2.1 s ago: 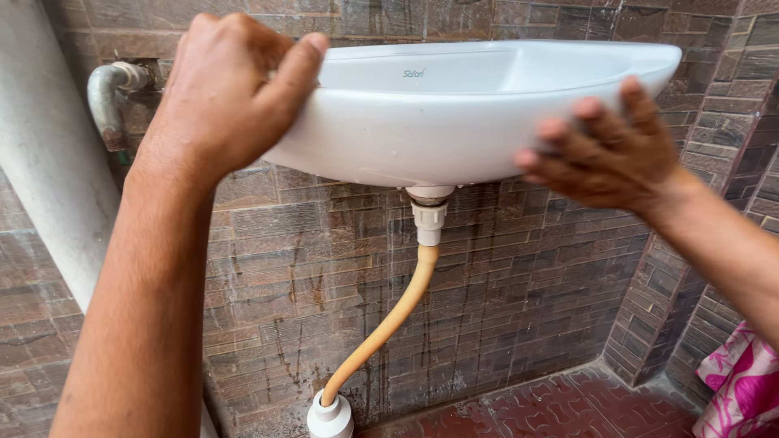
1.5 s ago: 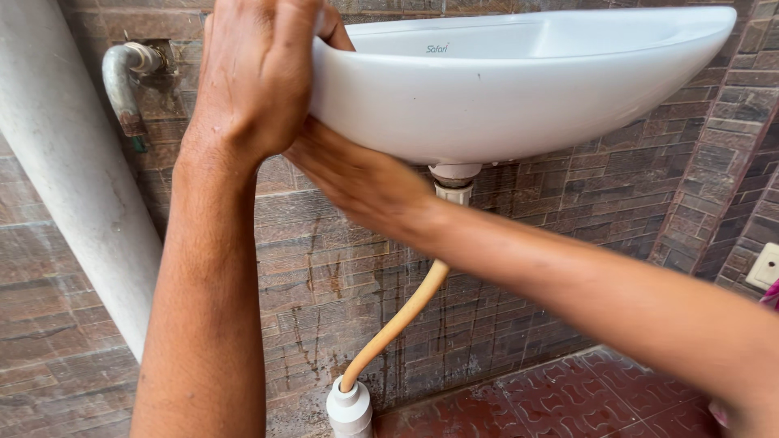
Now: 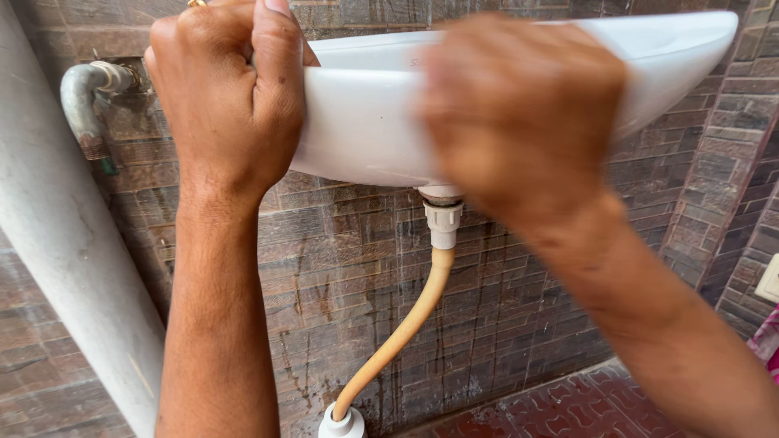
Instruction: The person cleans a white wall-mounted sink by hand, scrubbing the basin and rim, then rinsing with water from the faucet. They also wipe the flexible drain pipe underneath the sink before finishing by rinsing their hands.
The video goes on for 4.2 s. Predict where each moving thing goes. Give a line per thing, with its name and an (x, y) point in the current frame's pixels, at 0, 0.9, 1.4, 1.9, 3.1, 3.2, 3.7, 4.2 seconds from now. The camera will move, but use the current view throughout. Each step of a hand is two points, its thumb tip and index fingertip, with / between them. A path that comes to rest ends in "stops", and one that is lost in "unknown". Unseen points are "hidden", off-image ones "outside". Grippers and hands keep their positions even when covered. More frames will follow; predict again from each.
left hand: (266, 1)/(296, 68) (484, 42)/(433, 116) (480, 53)/(434, 114) (468, 55)/(444, 96) (357, 256)/(314, 184) (347, 260)/(323, 192) (267, 261)/(265, 218) (246, 263)/(258, 232)
right hand: (446, 73)/(461, 80) (614, 148)/(650, 105) (686, 118)/(677, 76) (590, 119)/(646, 68) unknown

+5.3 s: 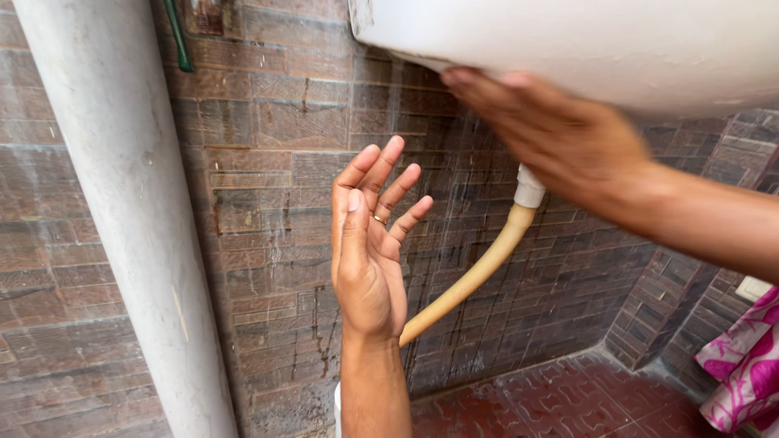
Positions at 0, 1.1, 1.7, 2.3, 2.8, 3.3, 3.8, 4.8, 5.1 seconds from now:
yellow flexible drain hose: (460, 290) (460, 290) (460, 290) (460, 290) (466, 300) (458, 307) (464, 303) (470, 312) (467, 313)
left hand: (354, 197)/(374, 152) (485, 209)/(500, 188) (592, 238)/(544, 184) (570, 237)/(533, 184) (554, 235)/(523, 192) (537, 231)/(525, 200) (543, 231)/(530, 198) (548, 242)/(526, 209) (541, 244)/(521, 232)

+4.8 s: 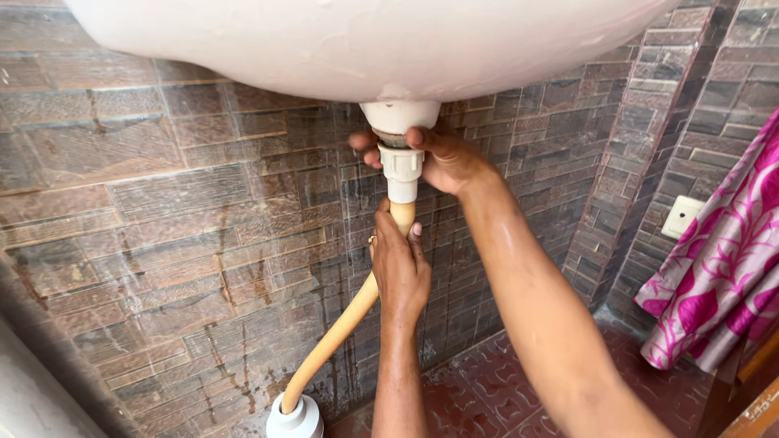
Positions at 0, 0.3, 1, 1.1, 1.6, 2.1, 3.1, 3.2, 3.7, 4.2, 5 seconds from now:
yellow flexible drain hose: (355, 310) (360, 307) (375, 290) (374, 294) (372, 302) (373, 303) (405, 293) (398, 300) (410, 301) (381, 315) (375, 319)
left hand: (414, 226)/(387, 196) (416, 227)/(396, 217) (397, 294)/(382, 293) (393, 302)/(378, 302) (376, 323)/(371, 321) (379, 327)/(373, 322) (341, 386)/(337, 383) (339, 386)/(339, 379) (343, 388)/(338, 391) (337, 388)/(338, 381) (334, 391)/(336, 385)
right hand: (402, 138)/(371, 119) (386, 150)/(382, 142) (380, 190)/(389, 197) (382, 210)/(387, 223) (389, 215)/(397, 217) (391, 205)/(417, 187) (336, 380)/(342, 379) (352, 347)/(355, 350) (330, 389)/(333, 390) (410, 275)/(413, 273) (400, 275)/(404, 278)

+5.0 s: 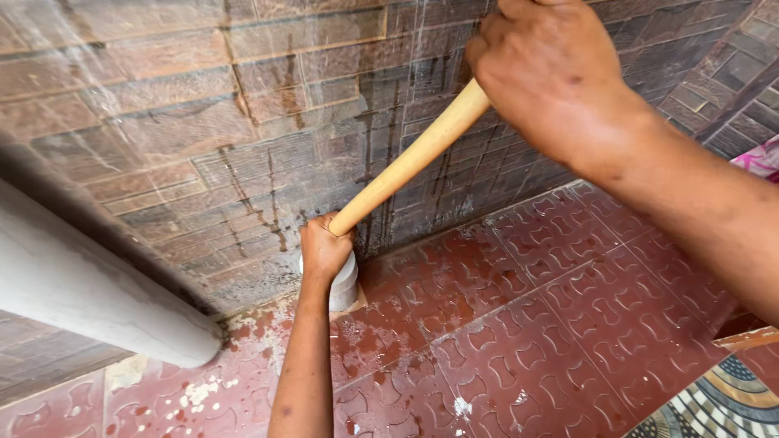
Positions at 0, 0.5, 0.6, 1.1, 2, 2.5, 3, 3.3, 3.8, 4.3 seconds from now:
yellow flexible drain hose: (426, 148) (447, 145) (447, 143) (410, 174) (409, 178) (412, 178) (428, 172) (434, 164) (419, 170) (408, 182)
left hand: (349, 227)/(352, 220) (358, 227)/(351, 232) (357, 225)/(353, 226) (358, 230)/(358, 223) (356, 243)/(336, 233) (362, 248)/(333, 231) (359, 250)/(334, 233) (360, 250)/(334, 232) (363, 253)/(334, 234) (362, 252)/(323, 237)
right hand: (493, 83)/(498, 91) (350, 230)/(354, 225) (357, 213)/(361, 217) (409, 163)/(412, 171) (389, 179)/(410, 198) (391, 203)/(392, 182) (337, 231)/(360, 238) (347, 230)/(356, 222) (371, 187)/(399, 204) (368, 258)/(366, 247)

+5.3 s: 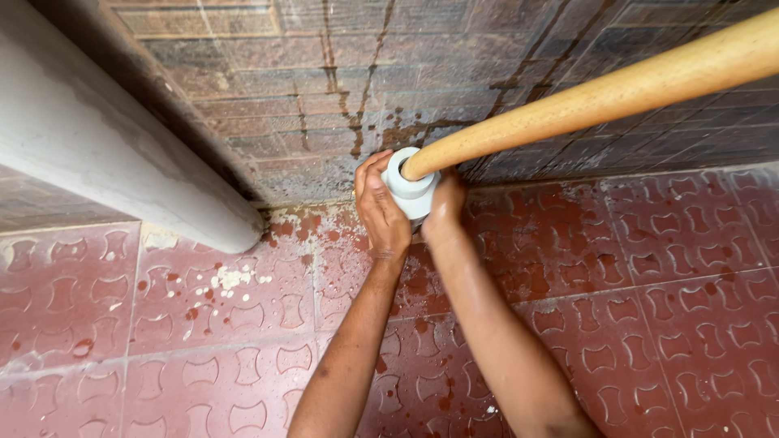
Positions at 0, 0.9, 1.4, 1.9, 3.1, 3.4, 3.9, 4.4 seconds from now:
left hand: (383, 174)/(394, 159) (363, 177)/(381, 166) (360, 178)/(381, 167) (376, 190)/(378, 173) (349, 217)/(361, 212) (346, 217)/(358, 211) (339, 217)/(352, 214) (357, 202)/(353, 182)
right hand: (443, 159)/(426, 156) (452, 186)/(428, 170) (459, 181)/(433, 172) (447, 183)/(439, 169) (371, 204)/(374, 171) (419, 241)/(375, 226) (381, 227)/(371, 198) (422, 262)/(405, 243)

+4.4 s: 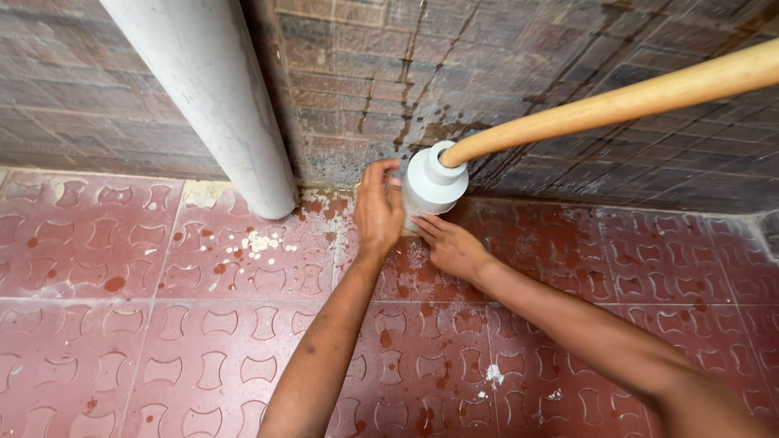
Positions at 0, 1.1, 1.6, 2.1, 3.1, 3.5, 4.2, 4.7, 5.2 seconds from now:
yellow flexible drain hose: (572, 118) (579, 120) (578, 121) (606, 119) (633, 92) (656, 89) (697, 63) (702, 66) (722, 55)
left hand: (395, 185)/(394, 166) (457, 190)/(437, 145) (455, 189)/(434, 146) (458, 192)/(437, 148) (542, 133)/(544, 103) (529, 133)/(532, 106) (530, 125)/(541, 100) stops
right hand: (439, 252)/(425, 234) (490, 135)/(497, 135) (497, 129)/(501, 140) (585, 128)/(613, 133) outside (549, 99)/(563, 107) outside (652, 74)/(678, 68) (628, 96)/(638, 79)

